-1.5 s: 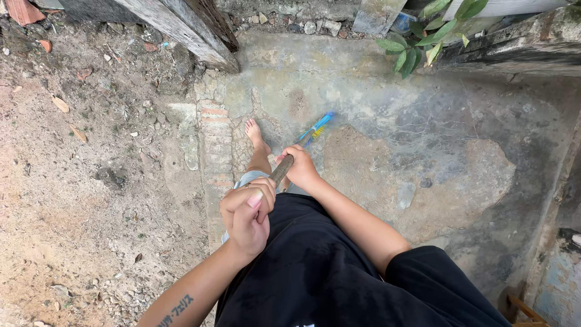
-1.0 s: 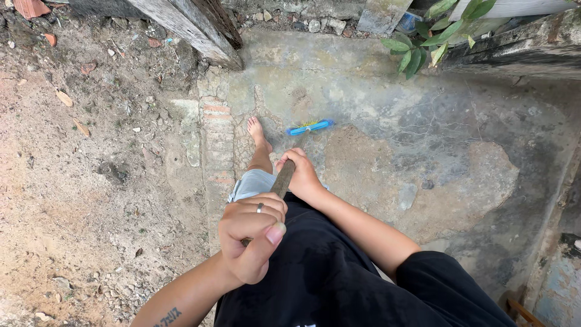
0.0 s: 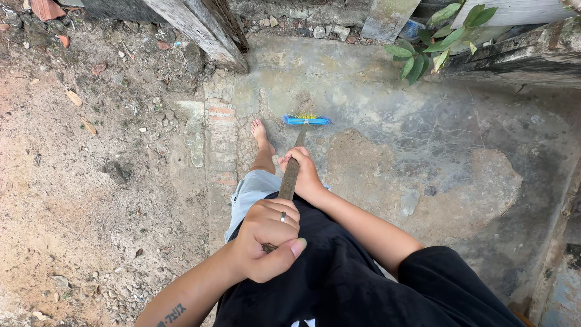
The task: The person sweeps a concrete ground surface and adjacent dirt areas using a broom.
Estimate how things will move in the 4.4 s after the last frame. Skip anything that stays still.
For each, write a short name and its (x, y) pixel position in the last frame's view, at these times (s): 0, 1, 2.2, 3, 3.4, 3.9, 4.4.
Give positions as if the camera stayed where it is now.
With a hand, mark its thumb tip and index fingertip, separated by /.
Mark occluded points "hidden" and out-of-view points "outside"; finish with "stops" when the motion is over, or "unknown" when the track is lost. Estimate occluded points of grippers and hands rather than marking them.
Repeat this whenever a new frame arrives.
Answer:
broom with wooden handle and blue-yellow head: (292, 166) (288, 168) (258, 144) (279, 142) (249, 144) (228, 140) (227, 153)
left hand: (296, 241)/(266, 242) (290, 279)/(264, 265) (218, 200)/(218, 215) (247, 173)/(239, 183) (223, 182)/(212, 191) (231, 189)/(221, 200) (187, 234)/(172, 243)
right hand: (282, 162)/(287, 160) (276, 166)/(283, 162) (263, 145)/(270, 141) (283, 144)/(289, 142) (260, 148)/(264, 145) (235, 142)/(241, 139) (244, 157)/(250, 151)

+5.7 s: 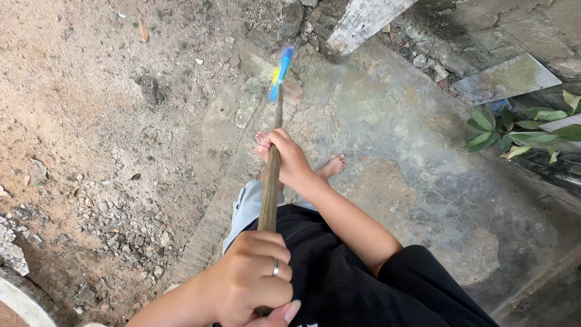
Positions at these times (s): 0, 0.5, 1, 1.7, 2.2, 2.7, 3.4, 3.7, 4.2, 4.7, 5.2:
broom with wooden handle and blue-yellow head: (274, 153) (299, 164) (311, 177) (274, 179) (198, 144) (239, 156) (289, 255) (305, 251) (331, 264) (333, 295) (347, 325)
left hand: (290, 293)/(255, 291) outside/(271, 304) (302, 326)/(277, 303) outside/(215, 308) (218, 283)/(179, 282) (295, 265)/(270, 274) outside outside outside outside outside
right hand: (264, 150)/(273, 148) (286, 156)/(292, 154) (298, 170)/(305, 172) (273, 178)/(281, 173) (218, 145)/(223, 140) (258, 147)/(260, 144) (301, 223)/(298, 216) (306, 216)/(303, 210) (328, 224)/(324, 223) (339, 252)/(332, 248) (352, 271)/(345, 268)

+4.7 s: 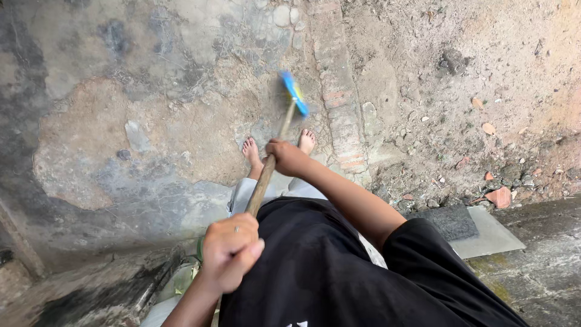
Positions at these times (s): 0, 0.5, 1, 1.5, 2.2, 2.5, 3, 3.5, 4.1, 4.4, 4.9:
broom with wooden handle and blue-yellow head: (271, 162) (259, 177) (333, 139) (229, 193) (295, 152) (319, 108) (297, 140) (174, 161) (205, 92) (307, 65) (209, 141)
left hand: (254, 243)/(240, 252) (252, 299)/(224, 310) (294, 185)/(286, 195) (256, 301)/(236, 315) (296, 225)/(284, 236) (302, 179)/(292, 192) (302, 191)/(290, 209) (311, 256)/(297, 262) (101, 176)/(98, 163) (148, 209)/(142, 210) (156, 149)/(158, 141)
right hand: (267, 161)/(275, 157) (256, 173)/(262, 169) (335, 134)/(338, 133) (234, 191)/(240, 183) (293, 142)/(299, 138) (317, 103)/(318, 100) (298, 137)/(299, 133) (220, 132)/(217, 136) (211, 100)/(216, 102) (305, 82)/(312, 83) (224, 155)/(228, 147)

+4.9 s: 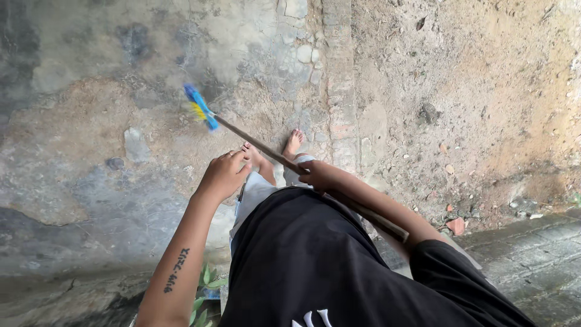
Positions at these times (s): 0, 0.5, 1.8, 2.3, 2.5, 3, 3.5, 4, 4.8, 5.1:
broom with wooden handle and blue-yellow head: (289, 163) (412, 150) (417, 93) (436, 100) (450, 90) (444, 79) (430, 83) (437, 71) (403, 56) (445, 31)
left hand: (248, 168)/(243, 160) (226, 211)/(220, 210) (284, 139)/(280, 140) (297, 138)/(292, 141) (292, 128)/(289, 129) (292, 121)/(288, 122) (297, 116)/(292, 119) (295, 134)/(290, 138) (310, 92)/(303, 94) (285, 77)/(280, 80)
right hand: (306, 179)/(304, 171) (407, 164)/(408, 165) (425, 106)/(420, 102) (444, 112)/(439, 110) (451, 106)/(450, 106) (443, 93)/(440, 90) (432, 98)/(430, 98) (438, 87)/(436, 82) (413, 66)/(405, 62) (443, 43)/(441, 42)

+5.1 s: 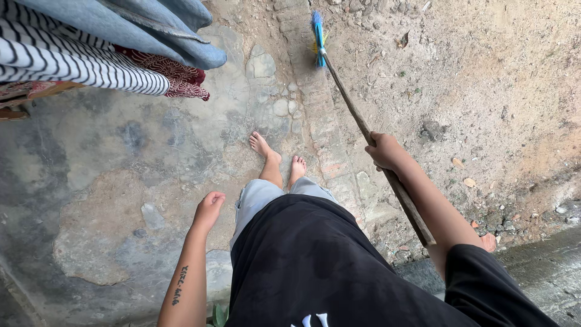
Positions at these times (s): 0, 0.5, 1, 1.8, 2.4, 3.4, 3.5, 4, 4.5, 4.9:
broom with wooden handle and blue-yellow head: (366, 133) (343, 126) (322, 103) outside outside outside outside outside outside outside
left hand: (224, 198)/(224, 196) (220, 162)/(220, 160) (233, 160)/(233, 160) outside outside outside outside outside outside outside
right hand: (363, 149)/(367, 140) (344, 140)/(345, 135) (331, 114)/(330, 107) outside outside outside outside outside outside outside

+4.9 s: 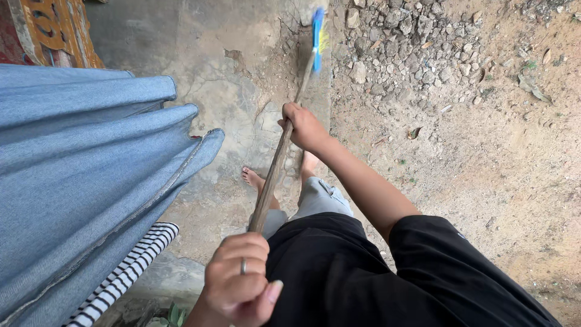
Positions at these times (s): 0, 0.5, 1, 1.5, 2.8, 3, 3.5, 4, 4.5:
broom with wooden handle and blue-yellow head: (288, 128) (281, 146) (272, 194) (229, 227) (243, 196) (226, 204) (242, 188) (282, 152) (288, 188)
left hand: (276, 262)/(252, 277) (289, 295)/(266, 309) outside outside (177, 282)/(167, 292) outside (207, 324)/outside (238, 284)/(224, 300) (261, 272)/(245, 290)
right hand: (284, 122)/(291, 119) (275, 139)/(283, 134) (270, 178)/(278, 173) (239, 200)/(246, 197) (255, 172)/(258, 169) (238, 186)/(241, 181) (251, 177)/(251, 171) (294, 138)/(298, 132) (299, 171)/(300, 166)

